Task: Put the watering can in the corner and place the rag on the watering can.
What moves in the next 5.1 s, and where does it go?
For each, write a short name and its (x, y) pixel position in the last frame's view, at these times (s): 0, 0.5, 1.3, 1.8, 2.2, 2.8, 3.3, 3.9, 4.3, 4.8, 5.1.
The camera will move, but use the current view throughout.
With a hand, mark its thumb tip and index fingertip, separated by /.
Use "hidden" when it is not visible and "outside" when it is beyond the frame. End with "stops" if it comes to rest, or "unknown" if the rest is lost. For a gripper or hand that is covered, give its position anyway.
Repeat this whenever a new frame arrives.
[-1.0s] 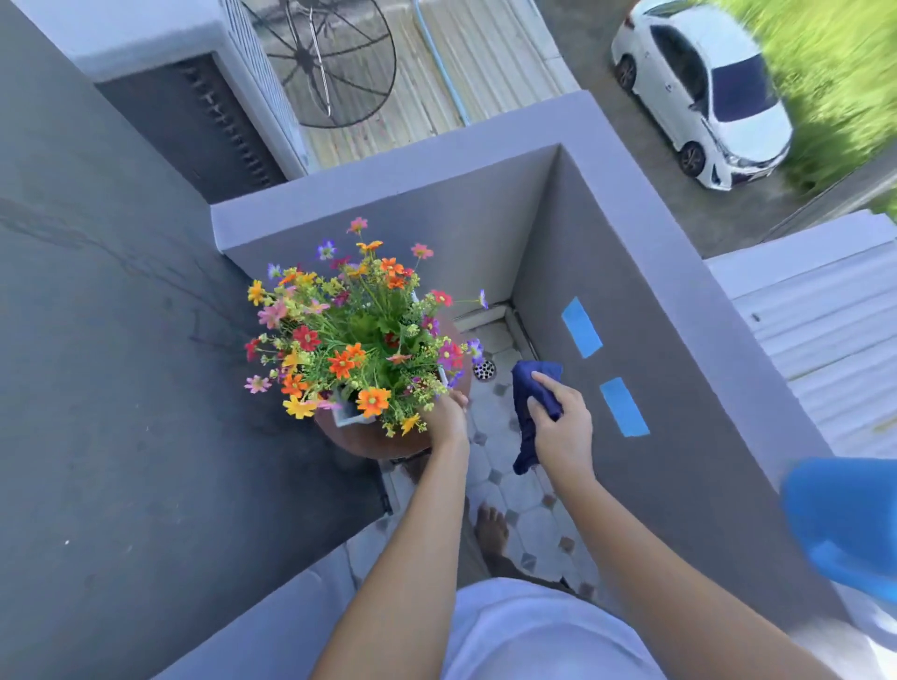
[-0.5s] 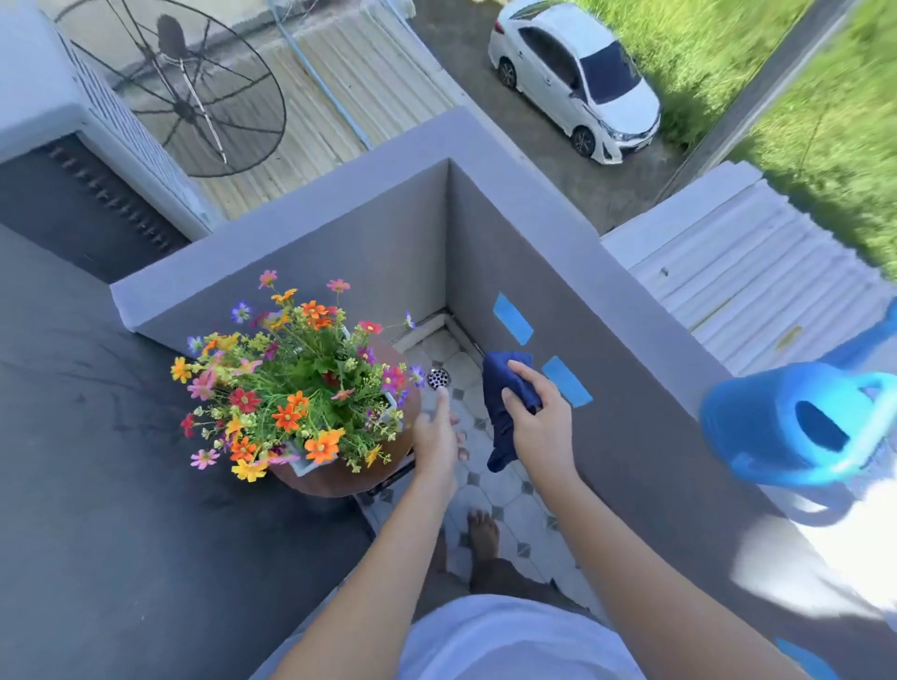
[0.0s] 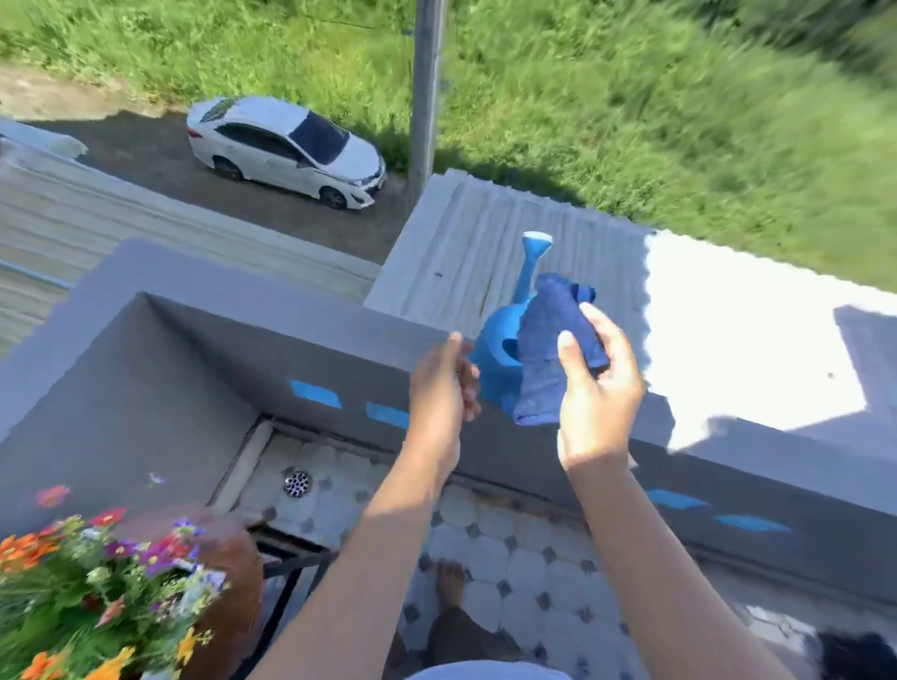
blue watering can: (502, 353) (502, 353) (465, 357) (308, 426) (279, 458) (273, 468) (292, 470) (281, 471) stops
dark blue rag: (551, 348) (718, 351) (560, 310) (383, 371) (333, 413) (328, 437) (328, 449) (296, 470) (290, 477) (286, 471) (293, 479)
left hand: (454, 343)/(473, 354) (573, 303)/(581, 316) (477, 321)/(484, 331) (327, 404)/(321, 410) (287, 447)/(287, 455) (283, 455)/(284, 467) (296, 469)/(293, 476) (272, 480)/(295, 467) (278, 478)/(274, 482) (274, 492)/(294, 491) (275, 482)/(299, 477)
right hand: (564, 337)/(581, 311) (744, 337)/(761, 316) (571, 294)/(580, 270) (385, 356)/(376, 339) (330, 411)/(320, 399) (323, 435)/(318, 427) (325, 443)/(319, 435) (298, 457)/(293, 451) (288, 463)/(292, 448) (302, 470)/(282, 468) (301, 463)/(275, 461)

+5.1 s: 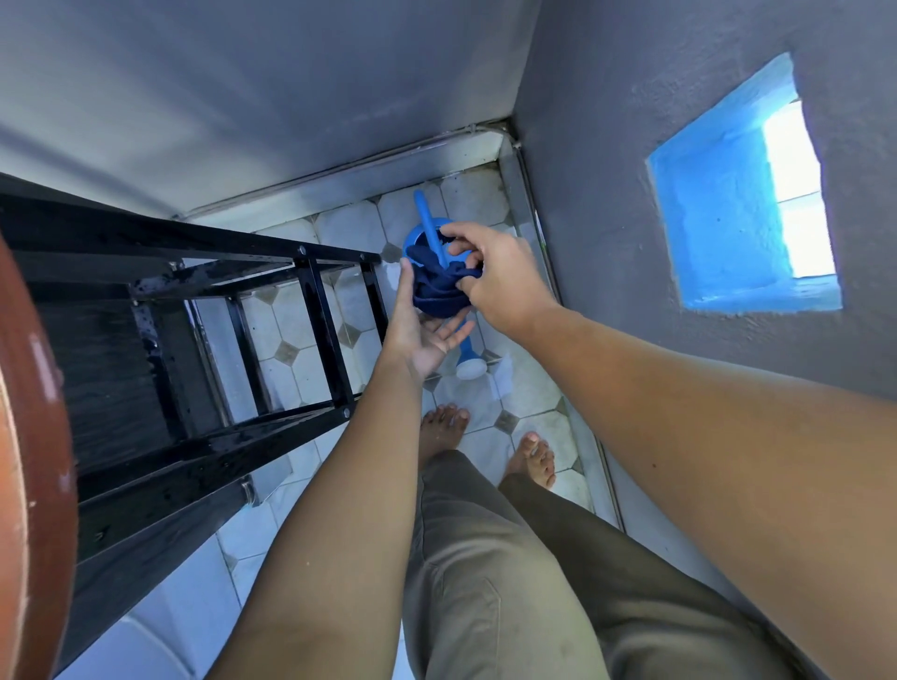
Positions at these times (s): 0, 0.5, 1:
dark blue rag: (440, 283) (440, 249) (437, 232)
left hand: (415, 261)/(451, 283) (407, 231)/(409, 244) (451, 264)/(423, 254)
right hand: (476, 283)/(446, 232) (491, 244)/(482, 222) (479, 290)/(470, 254)

